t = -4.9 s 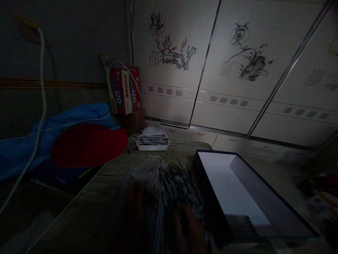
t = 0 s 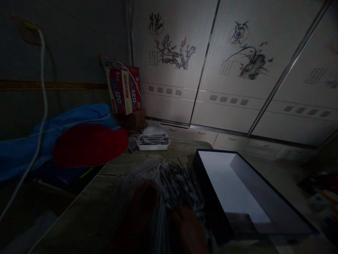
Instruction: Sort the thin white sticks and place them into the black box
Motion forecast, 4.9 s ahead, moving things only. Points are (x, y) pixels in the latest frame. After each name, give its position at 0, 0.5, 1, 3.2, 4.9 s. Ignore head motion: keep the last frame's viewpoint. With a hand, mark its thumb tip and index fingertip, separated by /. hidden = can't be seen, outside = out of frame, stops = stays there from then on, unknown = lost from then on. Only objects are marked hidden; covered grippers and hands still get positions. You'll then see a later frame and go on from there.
right hand: (181, 222)/(172, 221) (180, 219)/(172, 220) (181, 221)/(172, 214) (183, 208)/(183, 209) (184, 210)/(179, 210)

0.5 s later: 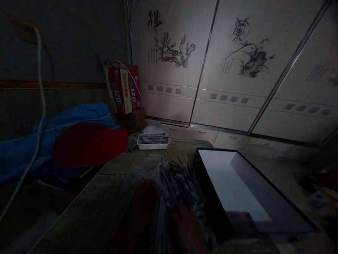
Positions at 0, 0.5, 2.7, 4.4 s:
right hand: (180, 217)/(172, 219) (181, 219)/(172, 213) (183, 207)/(183, 208) (184, 210)/(179, 209)

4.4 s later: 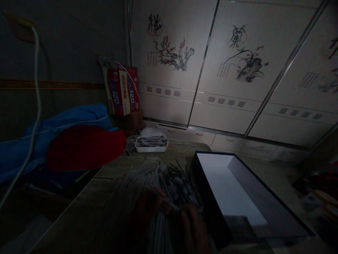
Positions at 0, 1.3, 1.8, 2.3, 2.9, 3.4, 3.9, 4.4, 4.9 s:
thin stick in translucent white sleeve: (167, 201) (167, 202) (166, 200) (168, 203) (173, 214) (172, 213) (170, 213) (169, 212) (167, 211)
right hand: (183, 215)/(178, 215) (183, 218)/(176, 218) (179, 222)/(177, 214) (181, 228)/(178, 214) (195, 207)/(190, 198) (197, 205)/(193, 198) (197, 206)/(193, 197) (177, 224)/(171, 224) (176, 223)/(171, 221)

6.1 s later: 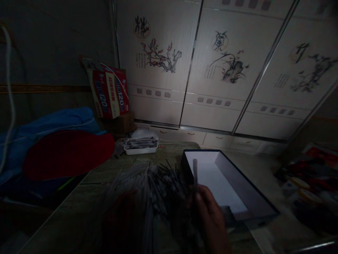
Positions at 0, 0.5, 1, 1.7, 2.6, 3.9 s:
thin stick in translucent white sleeve: (195, 178) (212, 192) (210, 196) hidden hidden hidden
right hand: (196, 194)/(188, 192) (225, 195)/(220, 198) (217, 200)/(213, 204) (166, 211)/(164, 208) (166, 204)/(163, 201) (166, 220)/(162, 220)

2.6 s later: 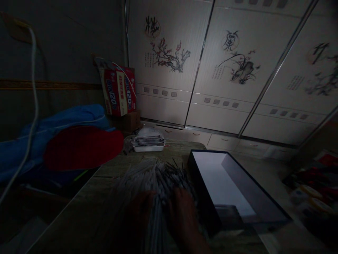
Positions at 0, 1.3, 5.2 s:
right hand: (175, 200)/(171, 197) (176, 216)/(172, 215) (191, 233)/(188, 223)

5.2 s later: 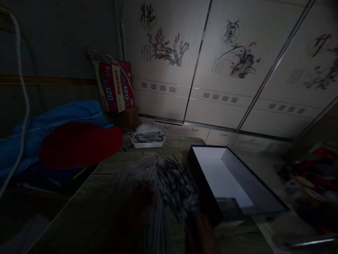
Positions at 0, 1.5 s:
left hand: (148, 187)/(145, 183) (155, 188)/(154, 187)
right hand: (192, 225)/(189, 215) (190, 212)/(191, 214)

